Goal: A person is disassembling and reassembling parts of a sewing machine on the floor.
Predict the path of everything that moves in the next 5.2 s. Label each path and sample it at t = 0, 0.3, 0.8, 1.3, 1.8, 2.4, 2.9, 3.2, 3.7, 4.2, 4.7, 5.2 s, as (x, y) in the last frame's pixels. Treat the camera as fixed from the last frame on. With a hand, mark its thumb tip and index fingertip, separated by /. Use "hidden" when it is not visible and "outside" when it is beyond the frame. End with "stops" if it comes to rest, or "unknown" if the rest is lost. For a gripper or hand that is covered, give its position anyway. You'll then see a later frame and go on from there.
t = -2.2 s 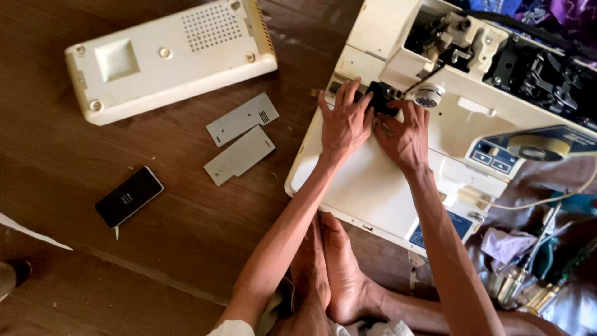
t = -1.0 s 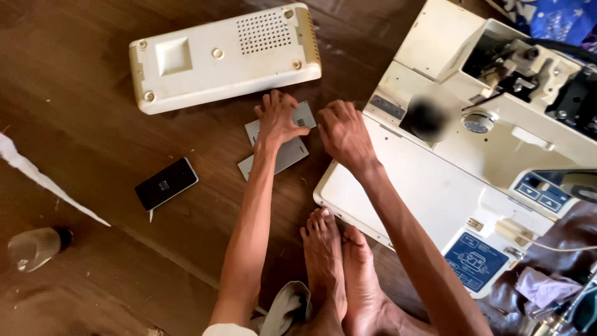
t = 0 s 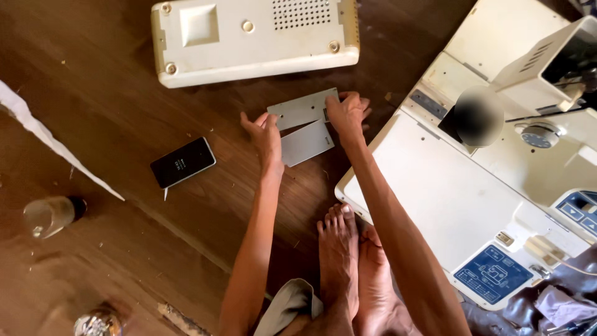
grey metal needle plate with feed slots: (302, 108) (304, 107) (305, 103) (399, 131) (457, 120) (455, 96) (456, 84) (456, 81) (455, 78) (454, 77) (454, 80) (462, 96)
left hand: (277, 118)/(242, 116) (278, 118)/(241, 116) (277, 118)/(252, 114) (380, 127)/(363, 103) (435, 122)/(432, 86) (435, 97)/(433, 61) (439, 87)/(436, 54) (442, 85)/(437, 55) (443, 82)/(439, 54) (440, 83)/(435, 55) (456, 80)/(443, 46) (540, 136)/(584, 31)
right hand: (329, 100)/(340, 99) (336, 102)/(342, 98) (339, 100)/(340, 90) (444, 149)/(451, 145) (475, 151)/(505, 139) (473, 125)/(494, 145) (470, 121)/(492, 147) (479, 121)/(491, 139) (477, 121)/(491, 140) (489, 131)/(494, 122) (491, 143)/(504, 129) (489, 144)/(498, 133)

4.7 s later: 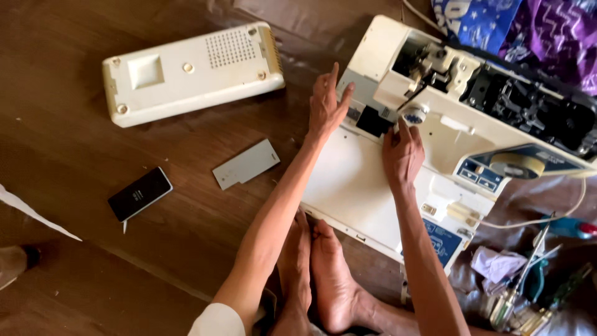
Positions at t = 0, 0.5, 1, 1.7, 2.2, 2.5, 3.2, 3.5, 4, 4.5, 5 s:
cream hinged sewing machine face cover: (399, 65) (402, 65) (401, 55) (418, 37) stops
left hand: (352, 86)/(337, 64) (407, 113)/(410, 39) (381, 89)/(413, 26) (307, 61)/(310, 51) (242, 56)/(230, 38) (242, 50)/(235, 32) (249, 53)/(239, 24) (251, 59)/(242, 29) stops
right hand: (391, 130)/(397, 118) (391, 131)/(396, 122) (389, 127)/(393, 119) (391, 132)/(394, 124) (275, 80)/(276, 63) (259, 41)/(260, 23) (256, 48)/(253, 43) (255, 52)/(255, 48) (252, 50)/(256, 50) (253, 55)/(260, 53) (242, 55)/(255, 45)

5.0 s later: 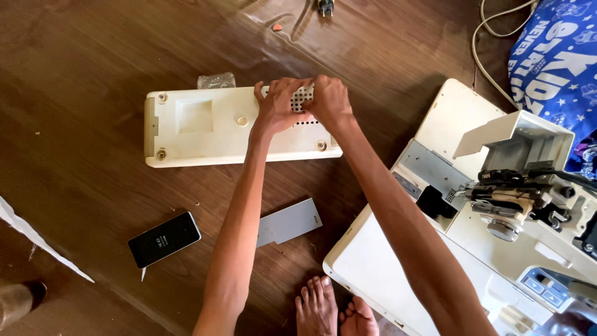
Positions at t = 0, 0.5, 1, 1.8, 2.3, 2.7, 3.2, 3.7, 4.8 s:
small metal screw: hidden (340, 102) (407, 174) (427, 155) stops
left hand: (314, 116)/(311, 84) (320, 101)/(312, 70) (411, 183)/(421, 176) (433, 161)/(441, 156) (420, 160)/(429, 160) (429, 161)/(432, 160) (425, 162)/(431, 163) (430, 164)/(431, 161) (426, 161)/(429, 163)
right hand: (303, 106)/(319, 97) (336, 109)/(337, 108) (415, 175)/(416, 178) (443, 209)/(441, 204) (446, 215)/(443, 209) (443, 218)/(438, 212) stops

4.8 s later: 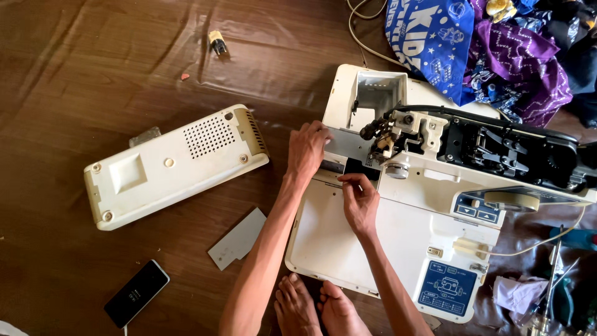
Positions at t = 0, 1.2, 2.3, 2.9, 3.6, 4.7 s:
left hand: (326, 141)/(329, 141) (330, 141)/(326, 141) (312, 152)/(312, 139) (218, 140)/(205, 119) (219, 142)/(207, 121) (218, 143)/(209, 123)
right hand: (347, 185)/(339, 181) (347, 186)/(339, 181) (344, 186)/(337, 181) (245, 141)/(236, 129) (224, 134)/(224, 133) (223, 133)/(223, 134)

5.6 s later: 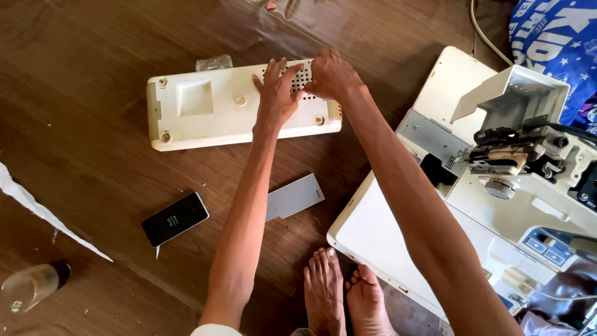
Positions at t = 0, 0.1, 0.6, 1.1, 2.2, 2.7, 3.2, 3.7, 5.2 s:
small metal screw: hidden hidden hidden hidden hidden (397, 147) (448, 177) (454, 163) (450, 144)
left hand: (300, 92)/(301, 66) (298, 93)/(301, 67) (302, 92)/(301, 67) (299, 93)/(301, 66) (299, 93)/(301, 68) (348, 111)/(354, 94) (445, 177)/(452, 176) (448, 168)/(458, 163) (447, 147)/(448, 146)
right hand: (304, 89)/(319, 82) (304, 90)/(317, 87) (310, 81)/(313, 82) (305, 88)/(319, 83) (306, 90)/(318, 79) (399, 149)/(402, 143) (447, 179)/(447, 176) (454, 196)/(465, 176) (456, 198)/(461, 182)

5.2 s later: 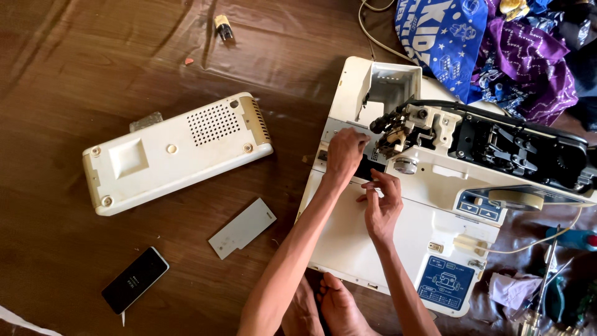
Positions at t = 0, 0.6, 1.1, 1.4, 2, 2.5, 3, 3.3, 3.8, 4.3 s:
right hand: (371, 187)/(371, 171) (374, 187)/(372, 171) (374, 186)/(371, 172) (388, 171)/(392, 170) (382, 167)/(388, 164) (380, 166)/(386, 160) (378, 165)/(397, 159) (374, 164)/(392, 165) (374, 164)/(392, 170) (378, 164)/(395, 165)

